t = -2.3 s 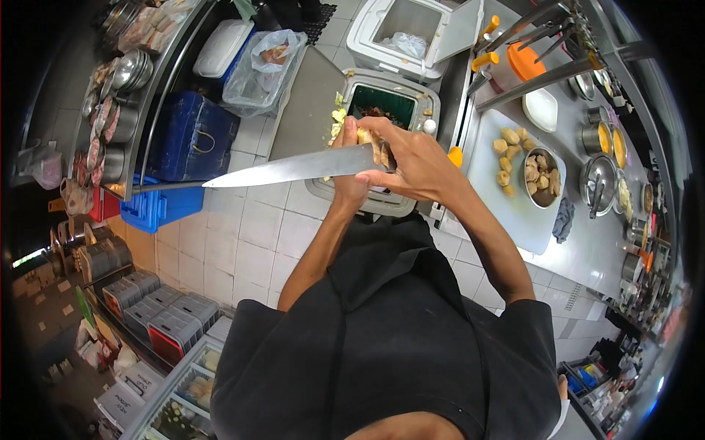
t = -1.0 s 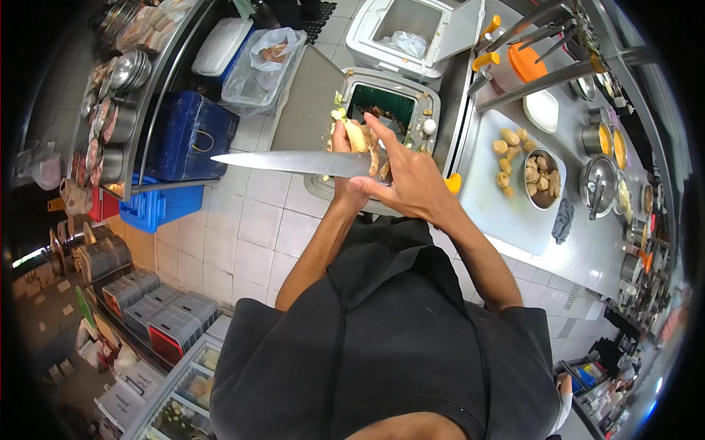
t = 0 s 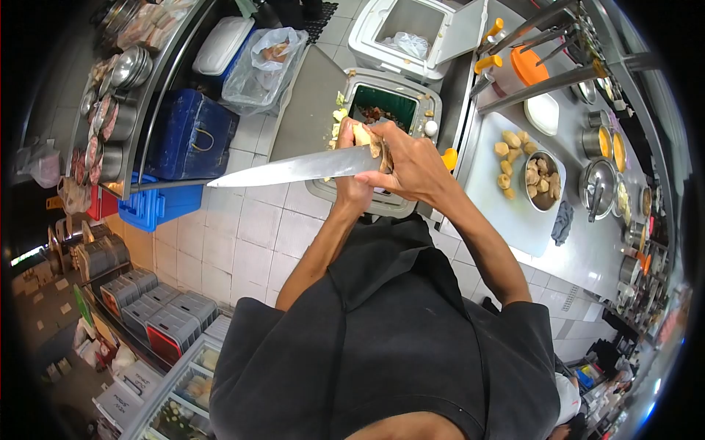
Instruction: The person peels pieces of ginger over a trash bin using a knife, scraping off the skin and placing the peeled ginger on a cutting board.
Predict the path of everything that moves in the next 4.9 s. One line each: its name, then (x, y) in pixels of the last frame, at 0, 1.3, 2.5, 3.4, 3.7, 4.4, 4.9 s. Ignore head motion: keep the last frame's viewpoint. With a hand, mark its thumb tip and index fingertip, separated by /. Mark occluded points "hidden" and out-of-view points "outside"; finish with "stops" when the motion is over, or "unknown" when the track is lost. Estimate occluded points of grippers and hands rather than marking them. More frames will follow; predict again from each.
large knife with yellow handle: (334, 163) (333, 166) (341, 136) (349, 162) (347, 162) (368, 116) (340, 173)
piece of ginger: (366, 141) (367, 145) (344, 162) (358, 154) (360, 154) (353, 164) (355, 154)
left hand: (344, 131)/(366, 132) (366, 148)/(360, 128) (335, 138)/(343, 157) (365, 168)/(363, 155) (364, 168)/(363, 156) (332, 137)/(365, 159) (334, 135)/(363, 144)
right hand: (357, 180)/(375, 127) (358, 180)/(362, 129) (370, 140)/(373, 99) (362, 179)/(386, 152) (360, 176)/(384, 154) (386, 137)/(406, 139) (352, 192)/(367, 134)

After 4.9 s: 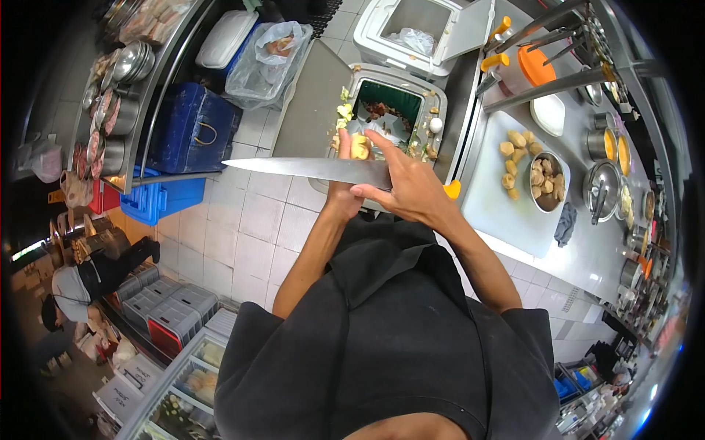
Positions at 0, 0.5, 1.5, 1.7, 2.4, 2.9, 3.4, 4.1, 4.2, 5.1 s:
large knife with yellow handle: (344, 170) (336, 166) (338, 166) (334, 164) (359, 121) (329, 150) (339, 125) (355, 132) (366, 115) (334, 174)
piece of ginger: (359, 151) (361, 150) (370, 150) (367, 148) (357, 151) (358, 144) (354, 157) (337, 155) (339, 156) (359, 149)
left hand: (338, 131)/(367, 141) (340, 140)/(354, 129) (352, 137)/(376, 144) (346, 133)/(369, 145) (339, 127)/(365, 144) (343, 128)/(360, 125) (334, 133)/(362, 146) (319, 132)/(345, 150) (319, 133)/(347, 147) (359, 140)/(363, 133)
right hand: (356, 190)/(372, 131) (355, 183)/(363, 126) (362, 180)/(375, 131) (358, 180)/(371, 129) (369, 144)/(387, 110) (352, 169)/(363, 121) (362, 141)/(371, 112) (372, 116)/(392, 98) (374, 121)/(398, 105) (351, 188)/(363, 122)

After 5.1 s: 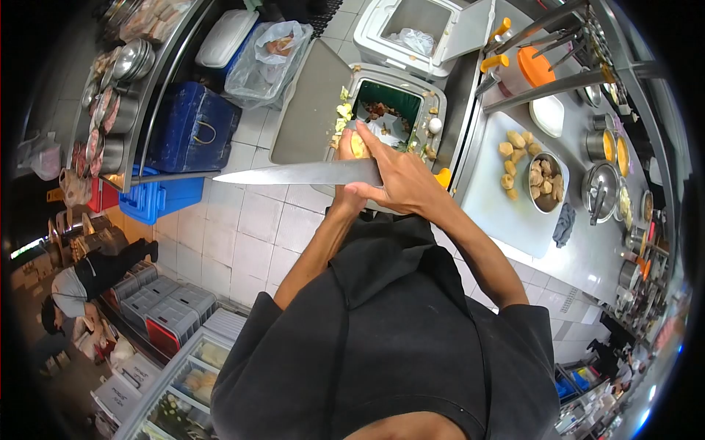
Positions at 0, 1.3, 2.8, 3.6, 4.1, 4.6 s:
large knife with yellow handle: (334, 173) (328, 151) (329, 154) (373, 110) (353, 148) (345, 170)
piece of ginger: (359, 148) (359, 132) (360, 142) (354, 154) (358, 161) (357, 144)
left hand: (359, 140)/(363, 133) (339, 115)/(369, 123) (337, 132)/(363, 130) (338, 127)/(362, 150) (345, 134)/(368, 141) (345, 133)/(358, 123)
right hand: (351, 187)/(364, 121) (348, 172)/(363, 113) (352, 175)/(366, 128) (381, 114)/(403, 105) (370, 164)/(387, 122) (357, 184)/(367, 124)

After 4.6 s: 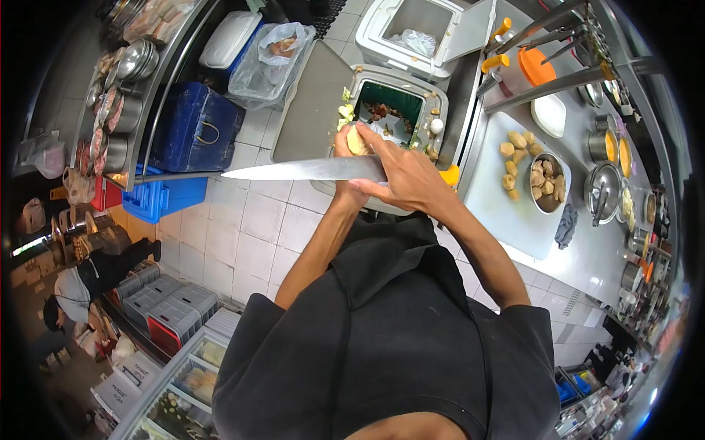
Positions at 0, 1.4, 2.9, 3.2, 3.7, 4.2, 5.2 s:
large knife with yellow handle: (344, 168) (328, 144) (381, 121) (383, 113) (365, 154) (355, 148) (369, 139)
piece of ginger: (357, 143) (355, 125) (354, 148) (356, 150) (383, 142) (375, 138) (359, 154)
left hand: (345, 133)/(357, 122) (336, 122)/(368, 110) (340, 138)/(362, 149) (349, 140)/(366, 149) (367, 143)/(388, 132) (363, 143)/(376, 128) (357, 129)/(368, 151)
right hand: (356, 182)/(366, 123) (347, 162)/(359, 108) (401, 125)/(409, 104) (398, 116)/(418, 95) (381, 170)/(394, 122) (375, 168)/(387, 121) (400, 134)/(416, 100)

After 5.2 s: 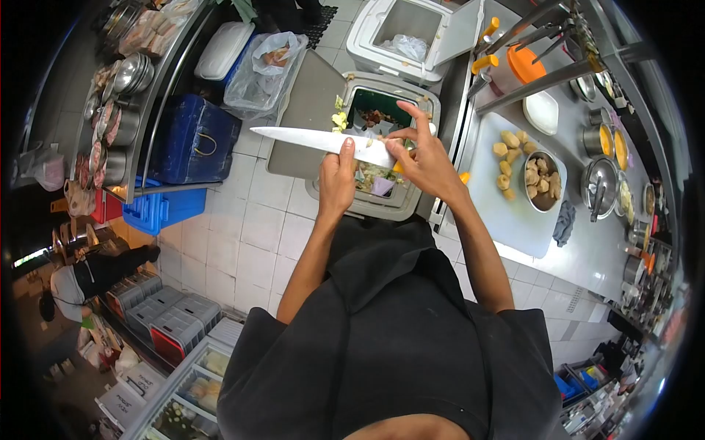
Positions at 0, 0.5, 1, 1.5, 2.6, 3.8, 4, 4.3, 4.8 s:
large knife with yellow handle: (359, 147) (362, 147) (349, 145) (333, 177) (320, 162) (379, 111) (388, 129) (360, 147) (328, 177)
piece of ginger: (350, 162) (354, 162) (356, 161) (356, 156) (349, 148) (361, 150) (353, 149) (347, 161) (355, 158)
left hand: (347, 138)/(359, 158) (355, 141)/(366, 161) (354, 142)/(369, 132) (365, 157)/(354, 138) (345, 149)/(354, 145) (353, 142)/(358, 137) (334, 128)/(355, 132) (327, 138)/(360, 147) (357, 167)/(350, 150)
right hand: (389, 141)/(404, 106) (385, 130)/(397, 114) (368, 171)/(387, 145) (348, 194)/(365, 131) (341, 176)/(355, 131) (376, 125)/(379, 122) (380, 131)/(388, 126) (363, 164)/(377, 128) (345, 192)/(354, 129)

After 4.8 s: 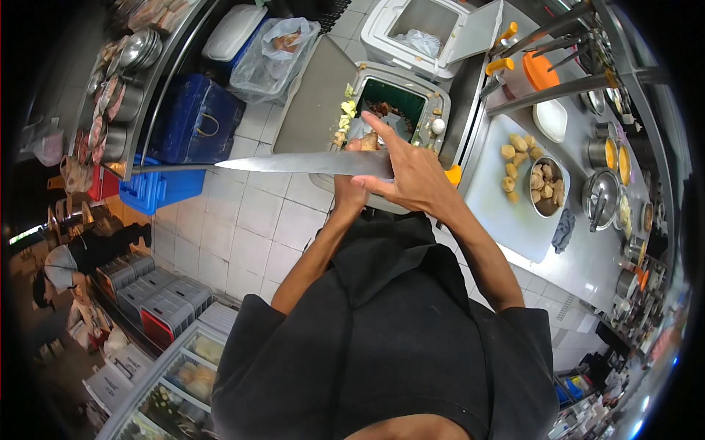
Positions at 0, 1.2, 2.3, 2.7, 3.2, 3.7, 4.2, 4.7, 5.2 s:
large knife with yellow handle: (340, 162) (383, 94) (354, 152) (357, 157) (352, 150) (391, 106) (381, 114) (345, 149) (338, 151)
left hand: (369, 155)/(361, 137) (365, 134)/(388, 144) (384, 164)/(383, 146) (378, 169)/(378, 146) (371, 161)/(374, 146) (358, 138)/(381, 144) (348, 134)/(374, 149) (361, 154)/(370, 132) (353, 158)/(370, 136)
right hand: (358, 179)/(371, 116) (391, 106)/(413, 93) (373, 168)/(386, 125) (375, 173)/(389, 133) (372, 168)/(385, 135) (409, 109)/(418, 109) (389, 126)/(408, 105) (359, 169)/(374, 121) (357, 167)/(370, 128)

